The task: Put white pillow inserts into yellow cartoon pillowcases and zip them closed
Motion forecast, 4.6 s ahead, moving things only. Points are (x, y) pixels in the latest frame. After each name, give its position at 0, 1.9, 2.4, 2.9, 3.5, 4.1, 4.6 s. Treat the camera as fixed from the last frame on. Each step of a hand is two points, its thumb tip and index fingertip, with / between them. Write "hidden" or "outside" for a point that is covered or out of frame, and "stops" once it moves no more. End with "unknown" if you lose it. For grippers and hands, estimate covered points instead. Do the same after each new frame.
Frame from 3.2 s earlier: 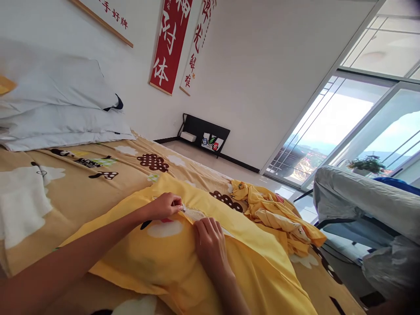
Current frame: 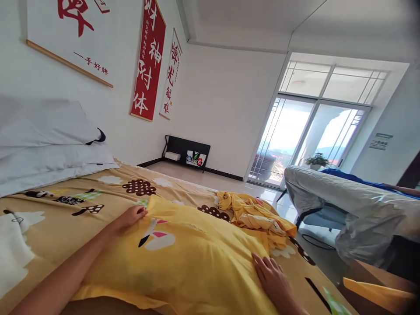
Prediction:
pillow in yellow cartoon pillowcase: (190, 258) (184, 260) (180, 266) (179, 256) (182, 269) stops
left hand: (151, 210)/(146, 216) (108, 205)/(112, 209) unknown
right hand: (257, 263)/(251, 257) (301, 248)/(295, 249) (257, 259)/(260, 268) (270, 245)/(269, 250) (216, 211)/(217, 202) (242, 242)/(241, 246) (203, 256)/(205, 238)

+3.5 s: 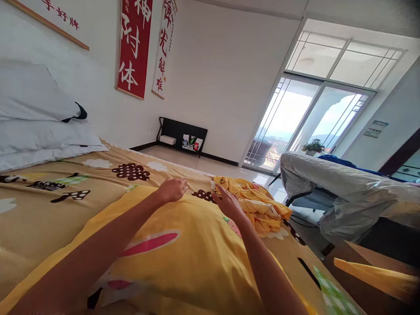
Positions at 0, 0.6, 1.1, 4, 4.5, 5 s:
pillow in yellow cartoon pillowcase: (177, 254) (179, 251) (177, 255) (168, 256) (170, 256) (177, 258)
left hand: (185, 191)/(185, 187) (144, 196)/(139, 192) (198, 238)/(204, 225) unknown
right hand: (213, 197)/(215, 188) (238, 226)/(236, 230) (199, 243)/(201, 225) unknown

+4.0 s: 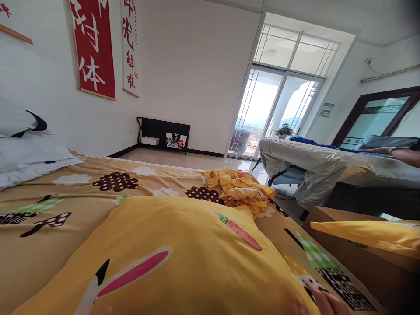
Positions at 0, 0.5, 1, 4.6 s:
pillow in yellow cartoon pillowcase: (174, 258) (176, 257) (183, 258) (183, 258)

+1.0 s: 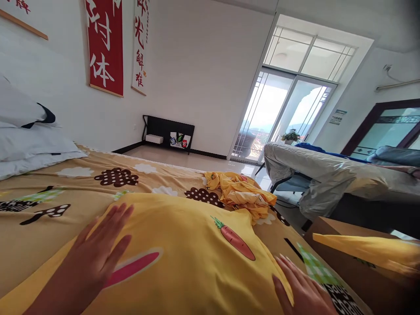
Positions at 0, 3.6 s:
left hand: (143, 230)/(150, 201) (77, 250)/(77, 234)
right hand: (260, 260)/(257, 241) outside/(335, 294)

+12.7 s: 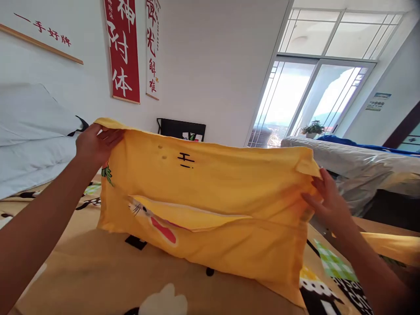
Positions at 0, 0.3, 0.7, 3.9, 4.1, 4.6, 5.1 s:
empty yellow rabbit pillowcase: (203, 206) (199, 213) (192, 227) (184, 256) stops
left hand: (108, 129)/(108, 129) (136, 145)/(138, 146) (159, 189)/(157, 182) unknown
right hand: (298, 191)/(318, 170) (264, 193)/(274, 179) (241, 208)/(242, 199) unknown

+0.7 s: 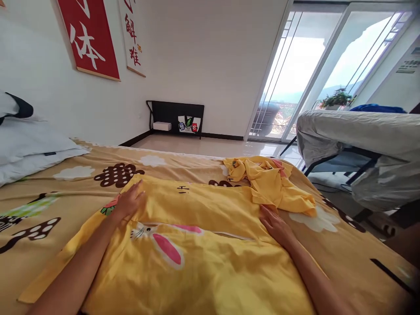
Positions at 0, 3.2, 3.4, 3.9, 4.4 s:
empty yellow rabbit pillowcase: (194, 245) (184, 298) stops

